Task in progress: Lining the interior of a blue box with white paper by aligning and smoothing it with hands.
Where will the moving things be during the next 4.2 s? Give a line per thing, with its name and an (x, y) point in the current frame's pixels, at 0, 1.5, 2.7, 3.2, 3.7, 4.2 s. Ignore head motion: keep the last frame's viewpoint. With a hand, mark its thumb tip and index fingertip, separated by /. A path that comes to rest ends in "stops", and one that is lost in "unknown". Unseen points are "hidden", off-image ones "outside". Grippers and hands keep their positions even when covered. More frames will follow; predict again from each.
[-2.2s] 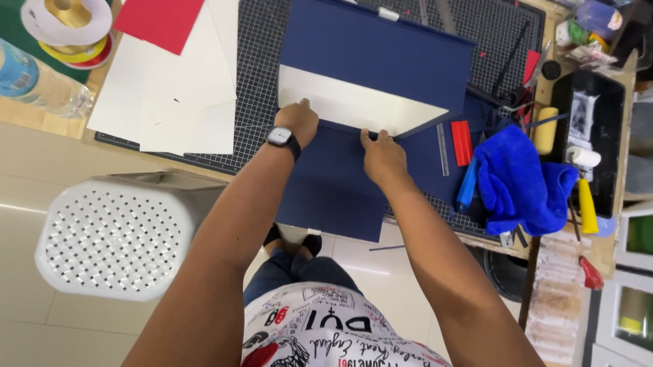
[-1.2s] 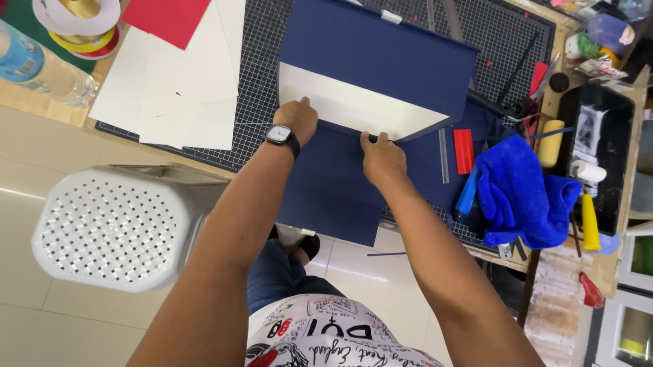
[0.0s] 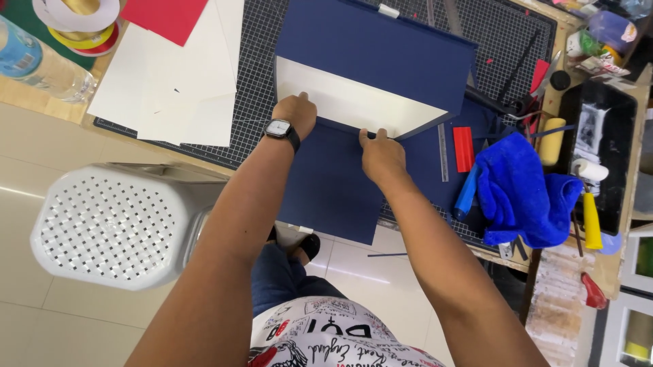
navy blue box with white lining: (355, 105) (356, 104) (358, 113) (357, 116) stops

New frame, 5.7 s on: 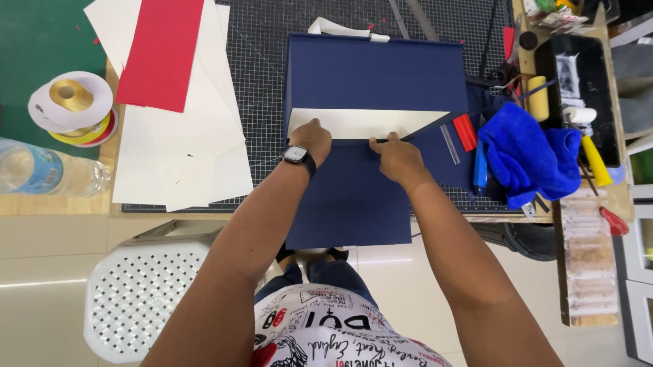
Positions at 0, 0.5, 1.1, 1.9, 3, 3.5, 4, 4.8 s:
left hand: (314, 145)/(317, 149) (315, 143)/(318, 149) (313, 149)/(316, 153) (312, 147)/(315, 138) (311, 138)/(314, 132) (310, 147)/(312, 137) (331, 148)/(312, 135) (317, 150)/(314, 151)
right hand: (389, 164)/(371, 147) (390, 163)/(372, 147) (390, 164)/(373, 148) (388, 162)/(375, 145) (393, 154)/(370, 137) (394, 157)/(370, 139) (386, 165)/(373, 147) (372, 160)/(359, 144)

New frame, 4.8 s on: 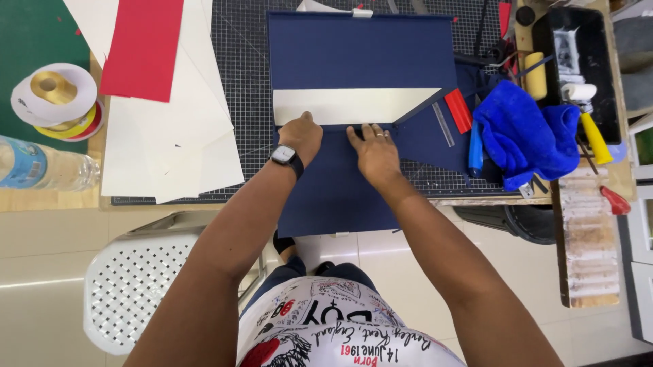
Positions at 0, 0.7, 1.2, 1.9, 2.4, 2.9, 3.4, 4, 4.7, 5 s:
left hand: (308, 137)/(306, 139) (301, 148)/(312, 127) (294, 145)/(304, 130) (298, 146)/(300, 136) (304, 131)/(298, 138) (303, 134)/(298, 135) (309, 135)/(303, 131) (297, 131)/(300, 143) (299, 135)/(304, 147) (300, 141)/(304, 146)
right hand: (365, 146)/(350, 129) (363, 148)/(347, 131) (380, 150)/(371, 128) (387, 143)/(371, 132) (388, 143)/(373, 135) stops

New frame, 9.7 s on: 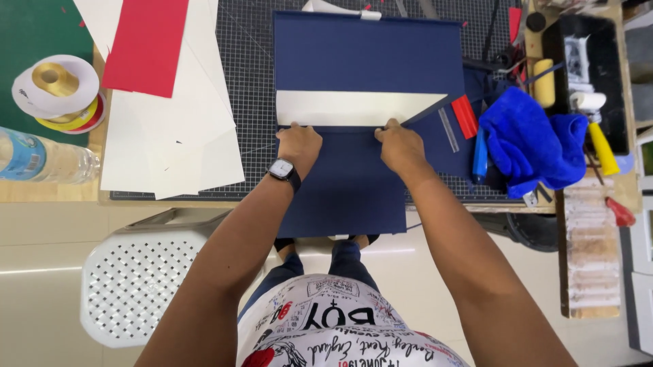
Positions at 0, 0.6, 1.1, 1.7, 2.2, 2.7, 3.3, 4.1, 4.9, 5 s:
right hand: (390, 145)/(376, 138) (392, 144)/(378, 137) (393, 144)/(380, 133) (390, 147)/(386, 137) (386, 144)/(387, 135) (385, 144)/(385, 135) (395, 146)/(382, 136) (395, 145)/(379, 134) (360, 146)/(348, 132) (361, 147)/(349, 134)

